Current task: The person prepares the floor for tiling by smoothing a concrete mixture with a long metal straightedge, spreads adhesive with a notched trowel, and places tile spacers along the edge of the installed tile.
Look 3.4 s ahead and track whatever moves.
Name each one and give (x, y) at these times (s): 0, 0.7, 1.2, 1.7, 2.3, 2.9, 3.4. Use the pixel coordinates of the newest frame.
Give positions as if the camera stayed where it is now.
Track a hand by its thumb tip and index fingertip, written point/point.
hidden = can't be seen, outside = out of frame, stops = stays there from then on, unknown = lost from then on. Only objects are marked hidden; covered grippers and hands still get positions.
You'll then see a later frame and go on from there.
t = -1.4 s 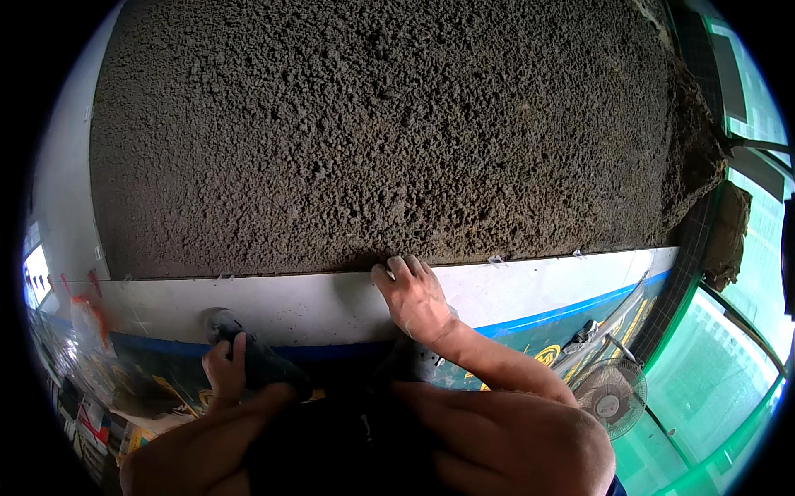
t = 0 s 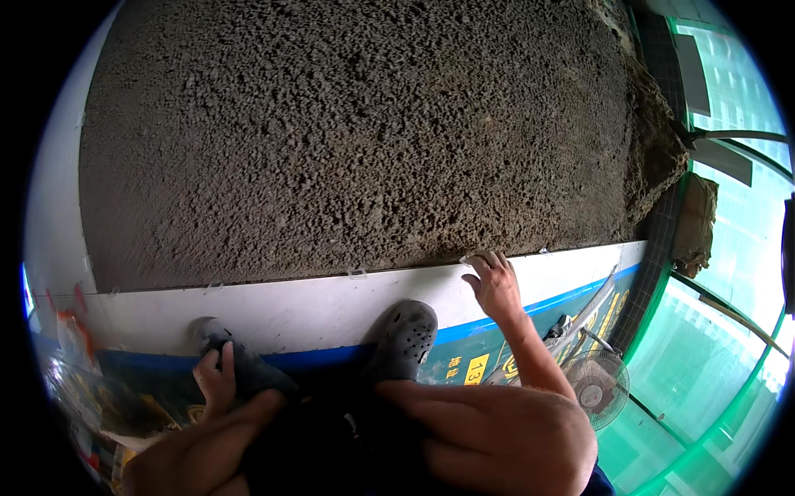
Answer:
clear plastic tile spacer clip: hidden hidden hidden hidden (522, 260) (595, 247) (591, 248)
left hand: (227, 346)/(220, 368) (109, 347)/(103, 345) (87, 325)/(83, 317) (97, 293)/(96, 276) (506, 285)/(524, 255) (446, 345)/(442, 349) (449, 346)/(445, 347)
right hand: (466, 275)/(470, 260) (489, 242)/(489, 241) (501, 294)/(500, 286) (419, 358)/(411, 333) (523, 272)/(527, 262) (599, 252)/(598, 249) (594, 254)/(591, 248)

